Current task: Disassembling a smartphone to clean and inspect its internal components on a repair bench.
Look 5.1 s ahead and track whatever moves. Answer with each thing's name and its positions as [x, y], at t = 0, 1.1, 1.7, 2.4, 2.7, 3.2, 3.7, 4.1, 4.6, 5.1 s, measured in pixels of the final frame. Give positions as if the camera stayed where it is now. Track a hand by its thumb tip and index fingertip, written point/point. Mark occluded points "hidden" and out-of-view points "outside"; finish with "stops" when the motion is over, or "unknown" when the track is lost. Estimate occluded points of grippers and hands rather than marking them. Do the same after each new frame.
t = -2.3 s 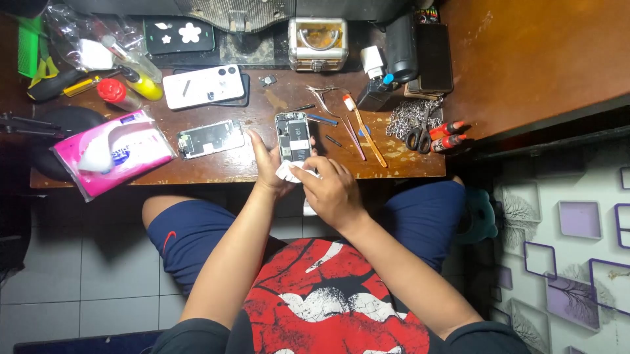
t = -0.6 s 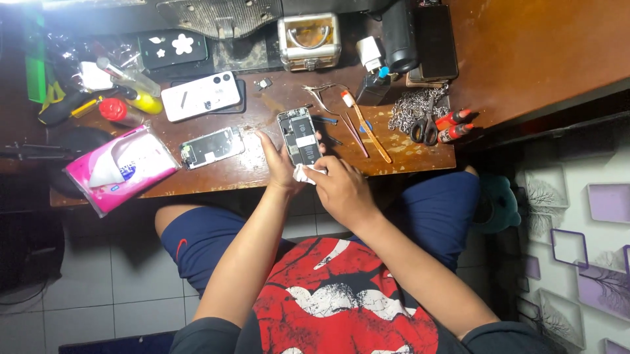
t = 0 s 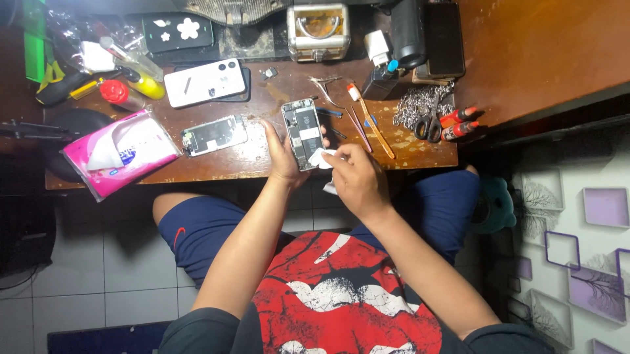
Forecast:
opened silver smartphone body: [303, 134] [304, 134] [302, 148] [323, 170] [318, 166] [307, 164] [301, 154] [302, 158] stops
white tissue: [322, 161] [314, 168] [348, 178] [359, 192] [359, 188] [364, 190] [364, 193] [370, 192] [359, 203] [359, 198]
left hand: [265, 126]/[315, 122] [264, 125]/[315, 121] [266, 127]/[322, 124] [303, 156]/[335, 162] [289, 150]/[333, 157] [265, 144]/[323, 150] [249, 141]/[317, 133] [250, 146]/[316, 135] [249, 150]/[316, 138] [249, 153]/[314, 134]
right hand: [339, 161]/[324, 158] [331, 168]/[316, 165] [352, 160]/[344, 155] [360, 156]/[346, 135] [357, 150]/[349, 136] [356, 151]/[351, 150] [358, 149]/[355, 149] [390, 151]/[368, 156] [354, 161]/[353, 153] [359, 164]/[348, 155]

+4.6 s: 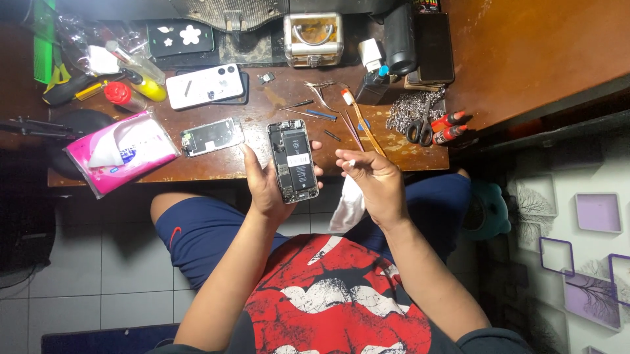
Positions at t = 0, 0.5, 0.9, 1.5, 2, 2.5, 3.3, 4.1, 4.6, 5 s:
opened silver smartphone body: [293, 161] [294, 161] [289, 153] [289, 147] [290, 149] [292, 152] [288, 155] [294, 146] [303, 139] [306, 137]
white tissue: [348, 204] [348, 197] [358, 173] [368, 175] [353, 171] [339, 167] [339, 151] [305, 191] [310, 179] [363, 155]
left hand: [243, 150]/[307, 139] [243, 153]/[306, 136] [240, 154]/[295, 131] [248, 152]/[292, 129] [250, 155]/[292, 130] [254, 148]/[298, 134] [245, 158]/[294, 139] [248, 151]/[302, 133] [257, 140]/[310, 122] [264, 132]/[316, 120]
right hand: [344, 162]/[343, 155] [348, 165]/[338, 156] [314, 185]/[310, 179] [311, 190]/[306, 191] [304, 193]/[300, 191] [309, 193]/[305, 188] [300, 189]/[303, 192] [307, 189]/[304, 186] [314, 185]/[311, 184] [315, 179]/[312, 180]

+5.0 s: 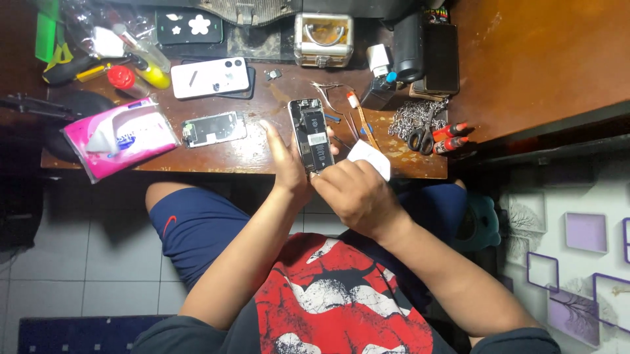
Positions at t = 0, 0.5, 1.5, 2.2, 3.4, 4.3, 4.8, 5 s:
opened silver smartphone body: [311, 137] [306, 143] [314, 135] [321, 149] [311, 147] [315, 144] stops
white tissue: [368, 158] [348, 198] [347, 169] [357, 203] [341, 204] [359, 191] [342, 192] [326, 185]
left hand: [269, 128]/[322, 120] [257, 131]/[315, 122] [269, 127]/[332, 116] [279, 140]/[333, 130] [273, 144]/[322, 126] stops
right hand: [319, 179]/[315, 180] [350, 170]/[346, 162] [343, 179]/[341, 164] [382, 168]/[358, 161] [361, 192]/[335, 160] [340, 188]/[331, 190] [331, 185]/[332, 179] [327, 190]/[323, 188]

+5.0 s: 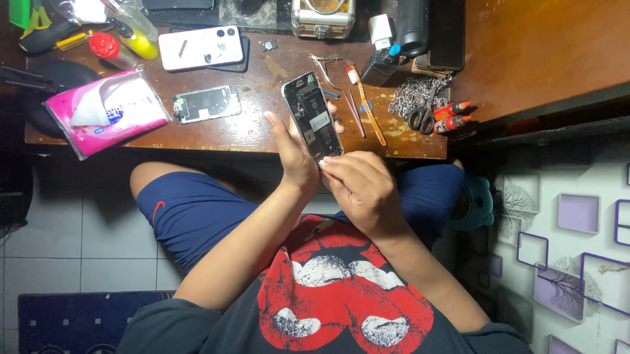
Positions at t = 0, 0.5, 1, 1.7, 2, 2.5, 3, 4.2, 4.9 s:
white tissue: [324, 164] [324, 161] [327, 164] [334, 171] [337, 174] [340, 168] [341, 145] [344, 175] [331, 193]
left hand: [268, 122]/[320, 101] [264, 118]/[319, 105] [270, 102]/[331, 112] [281, 102]/[328, 110] [315, 106]/[309, 97] [318, 113]/[323, 103] [321, 108]/[329, 110] [314, 112]/[328, 113] [313, 118]/[332, 119]
right hand: [325, 169]/[321, 167] [321, 171]/[318, 175] [317, 175]/[320, 184] [326, 175]/[322, 176] [340, 159]/[343, 146] [349, 153]/[356, 132] [348, 145]/[341, 141] [349, 165]/[342, 162] [344, 159]/[341, 155]

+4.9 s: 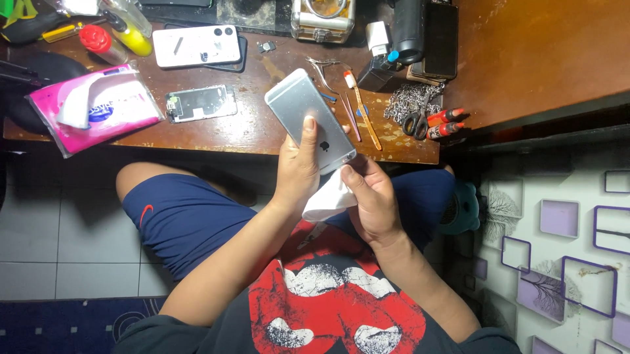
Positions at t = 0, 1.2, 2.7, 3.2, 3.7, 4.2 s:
opened silver smartphone body: [310, 122] [318, 130] [305, 138] [312, 143] [311, 149] [270, 131]
white tissue: [330, 197] [342, 184] [321, 172] [328, 160] [317, 150] [417, 81]
left hand: [314, 122]/[332, 123] [289, 120]/[307, 109] [263, 124]/[324, 105] [278, 128]/[339, 128] [291, 120]/[323, 122] [241, 118]/[283, 113]
right hand: [343, 163]/[340, 159] [350, 164]/[348, 158] [334, 183]/[323, 181] [342, 160]/[335, 163] [325, 140]/[312, 138] [433, 88]/[440, 79]

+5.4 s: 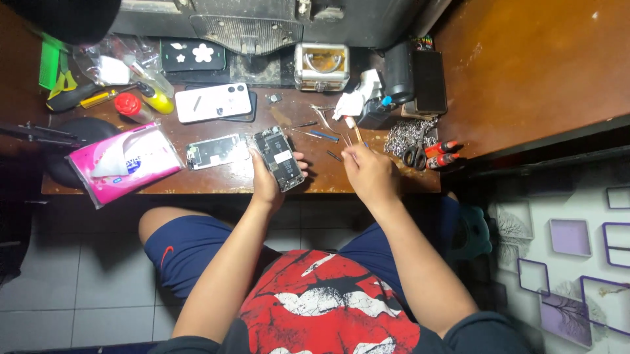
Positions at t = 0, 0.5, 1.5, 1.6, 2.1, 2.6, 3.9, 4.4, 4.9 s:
opened silver smartphone body: [279, 158] [298, 153] [297, 161] [297, 161] [313, 170] [325, 163] [314, 167] stops
left hand: [249, 151]/[296, 150] [265, 144]/[300, 143] [265, 150]/[296, 145] [264, 150]/[296, 144] [290, 151]/[318, 155] [324, 187]/[313, 149] [308, 184]/[309, 154] [309, 183]/[307, 153] [314, 186]/[305, 154]
right hand: [345, 156]/[346, 154] [335, 191]/[343, 193] [332, 197]/[342, 199] [331, 197]/[342, 199] [348, 168]/[338, 176] [341, 164]/[340, 163] [331, 185]/[340, 148] stops

